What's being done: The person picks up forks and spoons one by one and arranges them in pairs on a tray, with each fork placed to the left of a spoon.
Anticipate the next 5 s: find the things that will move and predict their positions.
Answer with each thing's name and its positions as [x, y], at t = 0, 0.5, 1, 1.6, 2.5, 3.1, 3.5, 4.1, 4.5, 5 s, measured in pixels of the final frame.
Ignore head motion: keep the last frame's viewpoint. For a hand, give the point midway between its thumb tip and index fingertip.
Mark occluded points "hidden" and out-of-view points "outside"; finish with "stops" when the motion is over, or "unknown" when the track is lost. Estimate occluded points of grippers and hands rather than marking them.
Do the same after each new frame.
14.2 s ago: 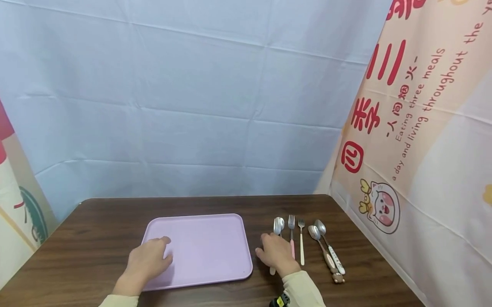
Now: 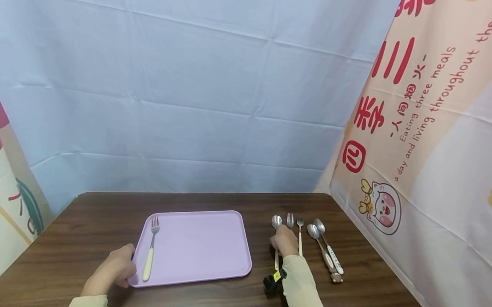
spoon with cream handle: [277, 242] [276, 242] [274, 236] [255, 238] [209, 245] [192, 248] [183, 247] [172, 249] stops
right hand: [280, 240] [280, 238] [278, 233] [259, 236] [216, 245] [197, 248] [190, 248] [180, 248] [177, 246] [177, 246]

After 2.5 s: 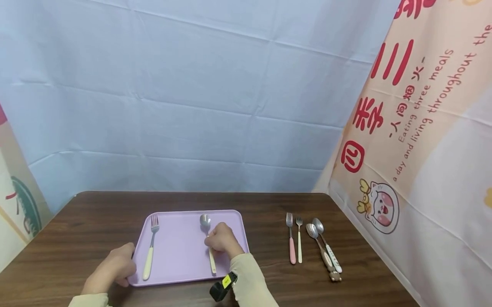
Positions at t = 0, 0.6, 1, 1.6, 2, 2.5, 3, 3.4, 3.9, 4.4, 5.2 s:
spoon with cream handle: [209, 244] [192, 247] [183, 246] [173, 248] stops
right hand: [216, 244] [197, 247] [190, 247] [180, 247] [177, 245] [177, 245] [178, 246] [178, 245] [177, 246] [172, 254] [180, 249]

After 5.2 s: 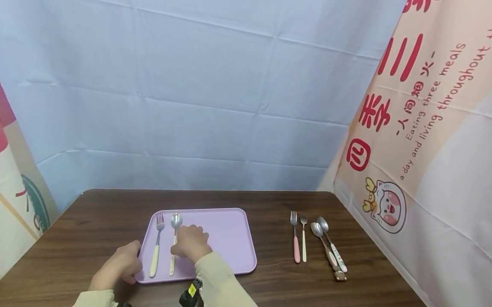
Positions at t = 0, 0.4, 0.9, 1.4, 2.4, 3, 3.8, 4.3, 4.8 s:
right hand: [184, 247] [198, 243] [217, 237] [227, 234] [265, 232] [284, 235] [297, 241] stops

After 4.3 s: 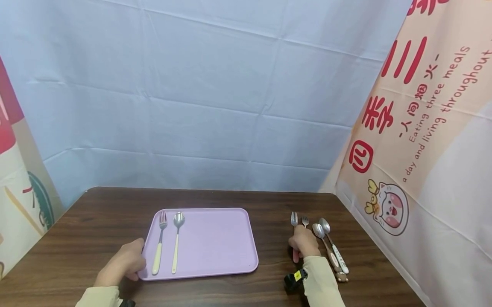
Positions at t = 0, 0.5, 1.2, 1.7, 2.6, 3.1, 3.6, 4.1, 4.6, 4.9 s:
fork with pink handle: [295, 237] [293, 231] [284, 228] [267, 229] [239, 232] [222, 238] [208, 241] [200, 242] [194, 242] [193, 242]
right hand: [300, 243] [300, 241] [292, 237] [276, 237] [248, 239] [233, 242] [217, 248] [210, 250] [203, 250] [202, 251]

